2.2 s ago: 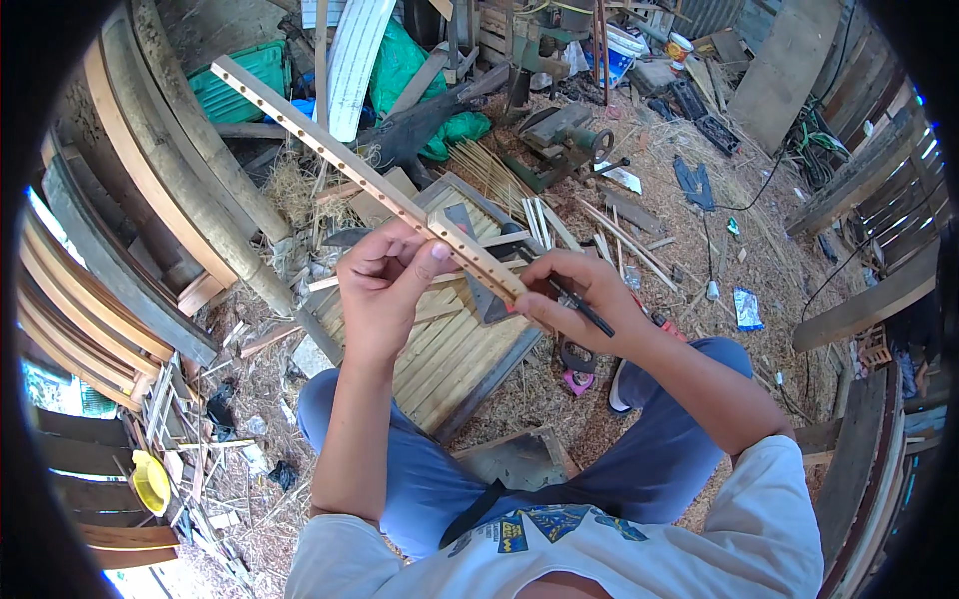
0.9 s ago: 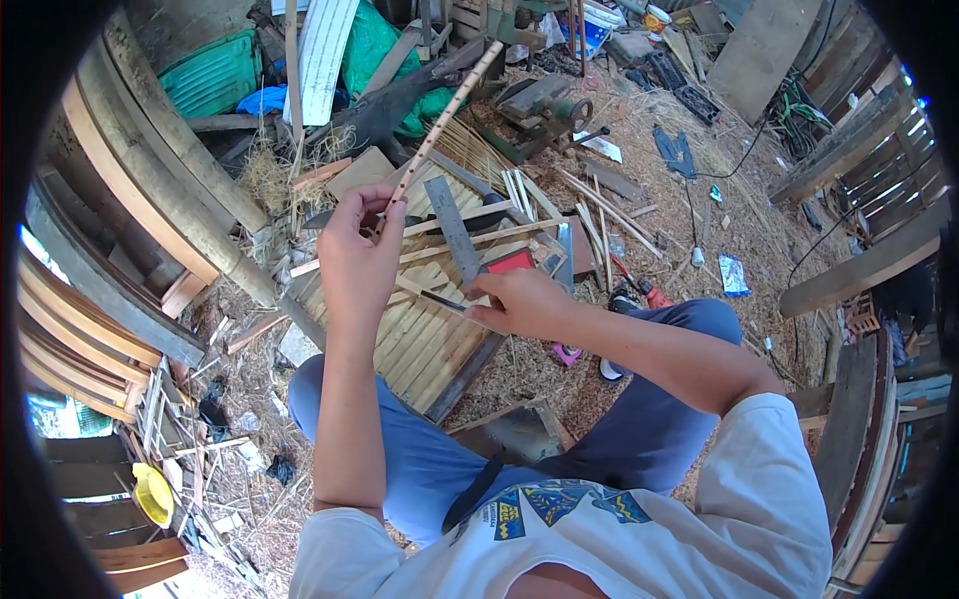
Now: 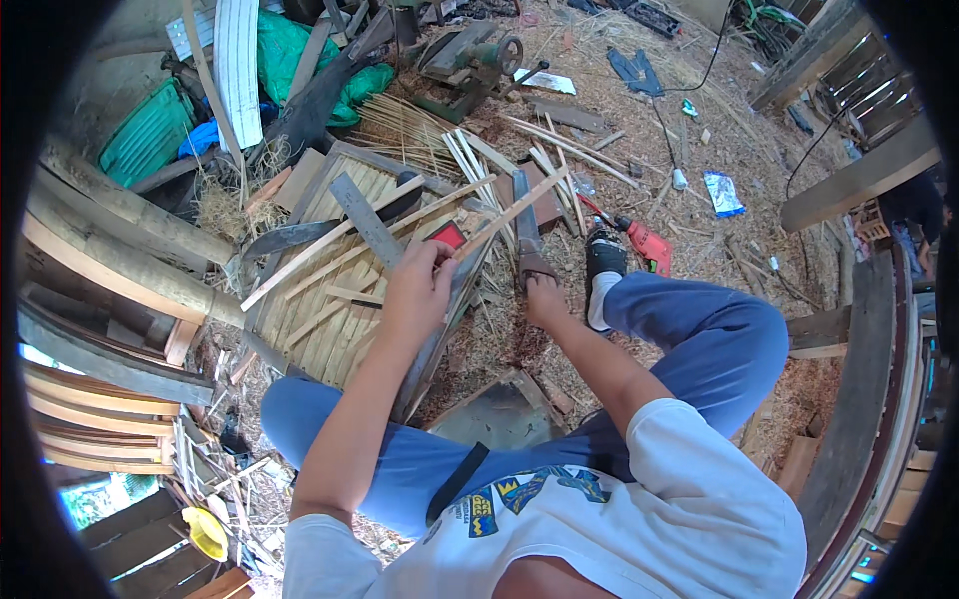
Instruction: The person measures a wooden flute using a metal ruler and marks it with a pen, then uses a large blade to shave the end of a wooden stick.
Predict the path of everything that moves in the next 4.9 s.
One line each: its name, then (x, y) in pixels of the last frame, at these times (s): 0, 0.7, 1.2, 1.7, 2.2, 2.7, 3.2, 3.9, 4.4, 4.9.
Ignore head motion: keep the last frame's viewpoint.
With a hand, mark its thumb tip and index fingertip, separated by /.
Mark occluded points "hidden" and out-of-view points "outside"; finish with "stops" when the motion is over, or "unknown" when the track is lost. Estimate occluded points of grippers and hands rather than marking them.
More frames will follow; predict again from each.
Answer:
long wooden strip with drilled holes: (506, 216) (517, 193) (410, 164) (326, 154) (309, 154) (242, 129) (365, 167) (502, 214) (487, 233) (486, 232)
handsaw with brown handle: (527, 237) (531, 242) (507, 123) (476, 111) (592, 50) (547, 96) (475, 125) (612, 165) (594, 176) (613, 179)
long plain wooden strip: (390, 234) (390, 234) (390, 234) (356, 230) (369, 184) (341, 206) (356, 283) stops
left hand: (450, 259)/(444, 252) (463, 226)/(458, 218) (339, 231)/(336, 222) (286, 230)/(284, 221) (271, 232)/(268, 223) (216, 243)/(216, 230) (315, 234)/(314, 226) (460, 245)/(454, 242) (430, 273)/(427, 266) (423, 267)/(420, 258)
right hand: (527, 293)/(529, 281) (532, 284)/(543, 272) (490, 172)/(496, 165) (482, 145)/(483, 134) (591, 74)/(593, 73) (539, 105)/(542, 108) (467, 127)/(468, 132) (613, 185)/(607, 187) (595, 199)/(588, 200) (610, 204)/(602, 204)

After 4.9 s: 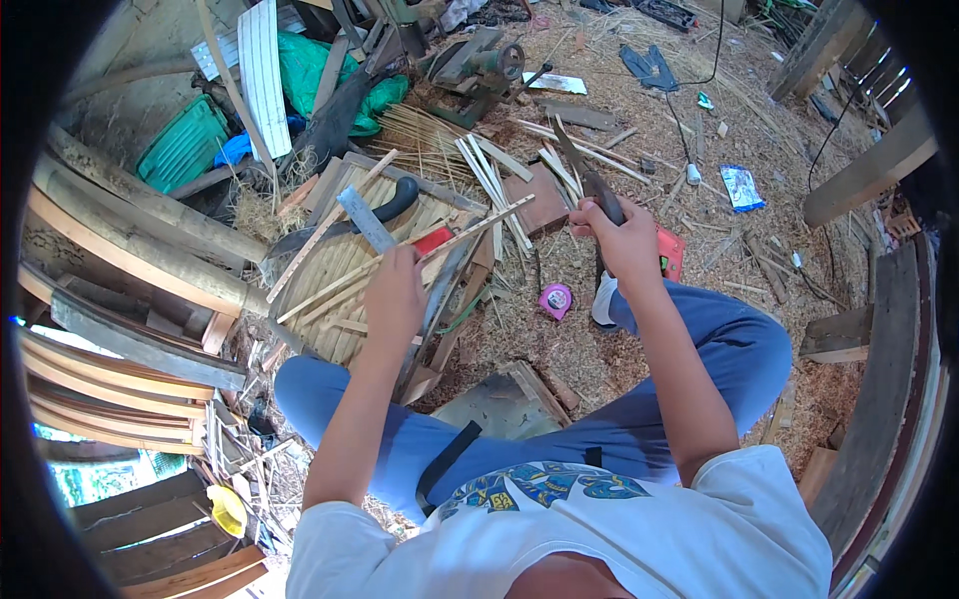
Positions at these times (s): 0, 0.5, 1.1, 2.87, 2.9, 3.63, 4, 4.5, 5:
long wooden strip with drilled holes: (475, 229) (508, 188) (510, 187) (499, 184) (498, 183) (503, 173) (506, 168) stops
handsaw with brown handle: (587, 174) (594, 184) (569, 193) (569, 186) (565, 185) (522, 212) (523, 215) (521, 226) (519, 229)
left hand: (418, 262)/(414, 253) (461, 225)/(460, 218) (472, 214)/(465, 213) (451, 211)/(446, 201) (451, 209)/(445, 199) (473, 211)/(465, 206) stops
right hand: (586, 198)/(583, 199) (592, 212)/(587, 214) (571, 229)/(573, 239) (597, 242)/(589, 263) (597, 244)/(590, 266) (573, 259)/(570, 289) (573, 259)/(575, 289) (568, 270)/(582, 288) (570, 268)/(575, 266)

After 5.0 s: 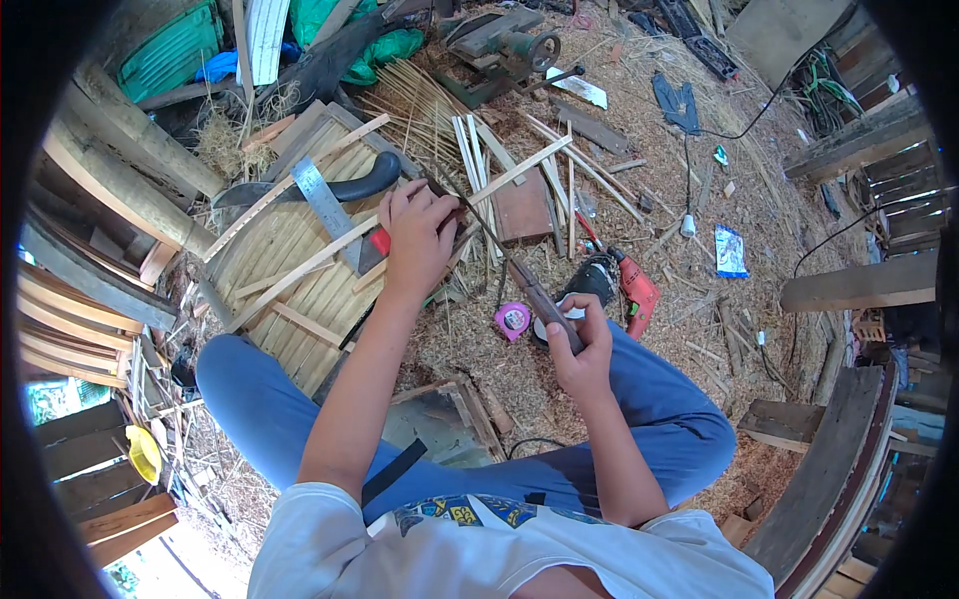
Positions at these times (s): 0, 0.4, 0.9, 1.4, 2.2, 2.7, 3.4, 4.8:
right hand: (551, 316)/(557, 313) (553, 317)/(554, 284) (557, 313)/(558, 280) (557, 313)/(558, 281) (557, 317)/(555, 289) (554, 319)/(556, 287) (553, 316)/(555, 284) (551, 311)/(553, 279)

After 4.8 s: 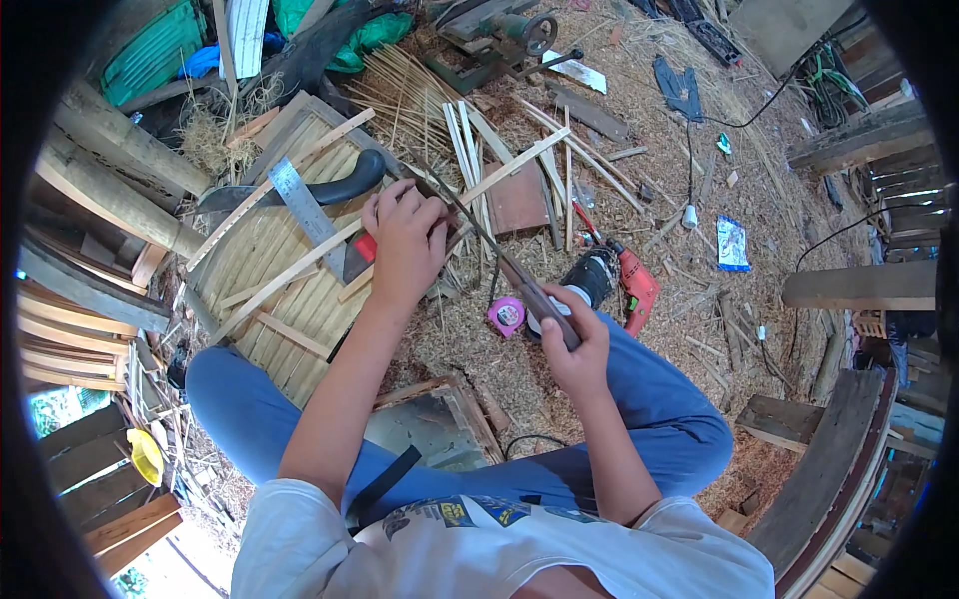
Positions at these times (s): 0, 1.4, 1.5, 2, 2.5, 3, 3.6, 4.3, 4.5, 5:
handsaw with brown handle: (494, 249) (487, 240) (483, 241) (495, 257) (486, 241) (497, 256) (502, 262) (510, 270) (493, 239) (501, 259)
right hand: (545, 319)/(547, 285) (536, 308)/(536, 274) (534, 310)/(534, 277) (543, 322)/(542, 290) (531, 306)/(535, 270) (544, 328)/(548, 294) (547, 327)/(550, 291) (554, 333)/(555, 298) (534, 307)/(536, 271) (546, 319)/(546, 285)

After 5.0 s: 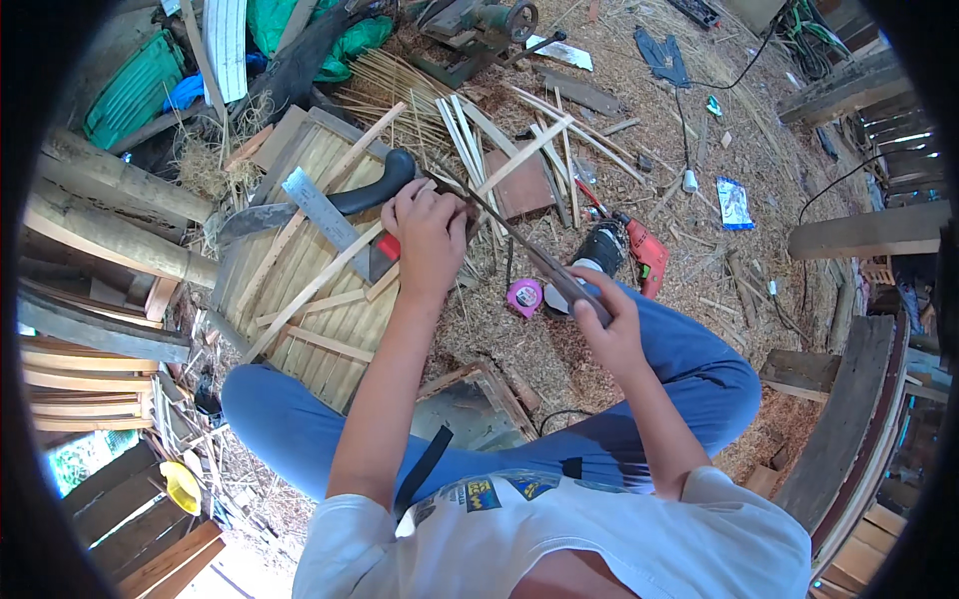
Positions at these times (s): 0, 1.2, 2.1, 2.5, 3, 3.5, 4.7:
long wooden strip with drilled holes: (520, 157) (535, 153) (530, 163) (513, 203) (513, 203) (498, 195) (274, 255)
handsaw with brown handle: (521, 241) (502, 219) (503, 222) (561, 201) (571, 196) (566, 228) (566, 228)
left hand: (462, 214)/(460, 209) (464, 211)/(461, 206) (462, 206)/(460, 201) (467, 205)/(465, 197) (470, 203)/(477, 191) (463, 205)/(464, 181) (277, 203)/(270, 184)
right hand: (572, 294)/(568, 261) (551, 270)/(547, 238) (557, 278)/(554, 246) (593, 261)/(598, 233) (556, 245)/(567, 223) (521, 250)/(524, 240) (349, 172)/(342, 162)

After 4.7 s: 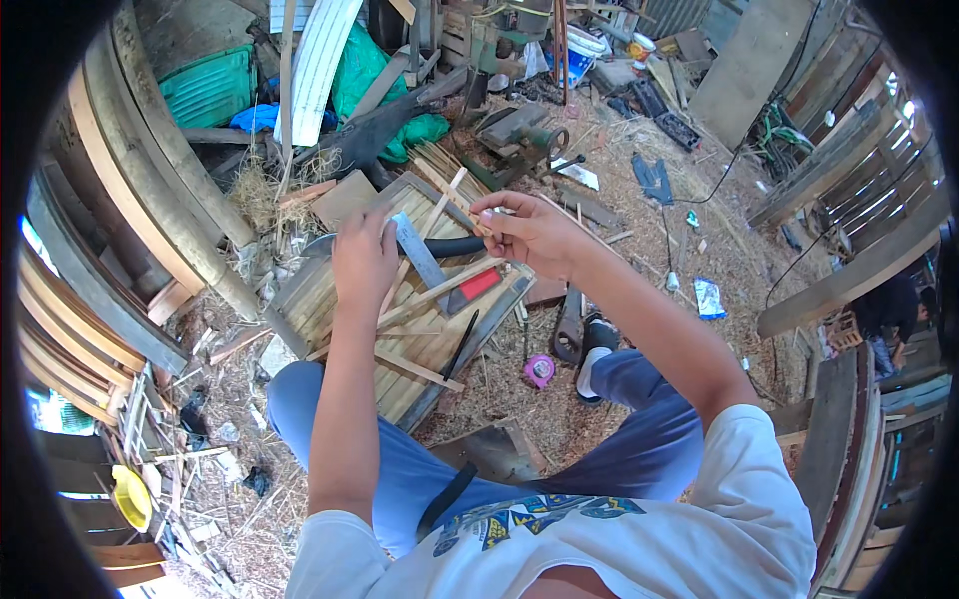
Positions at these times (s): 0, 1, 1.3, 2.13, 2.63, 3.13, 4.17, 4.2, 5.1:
long wooden strip with drilled holes: (482, 225) (453, 320) stops
machete with black handle: (399, 247) (398, 243) (388, 202) (503, 70) (474, 92) (370, 216) (480, 128) (475, 129) (410, 167)
small wooden offcut with holes: hidden (365, 179) (380, 186) (383, 200) (388, 205) (398, 237) (378, 213) (378, 215) (374, 250)
left hand: (399, 223)/(396, 206) (361, 202)/(376, 208) (368, 206)/(372, 208) (371, 210)/(388, 210) (382, 206)/(401, 230) (400, 221)/(412, 241) (377, 215)/(383, 234) (377, 214)/(382, 234) (336, 231)/(337, 230)
right hand: (488, 210)/(477, 204) (453, 253)/(450, 230) (459, 223)/(460, 200) (534, 132)/(551, 123) (494, 170)/(511, 162) (471, 231)/(512, 221) (524, 165)/(540, 173) (520, 169)/(536, 176) (464, 233)/(487, 230)

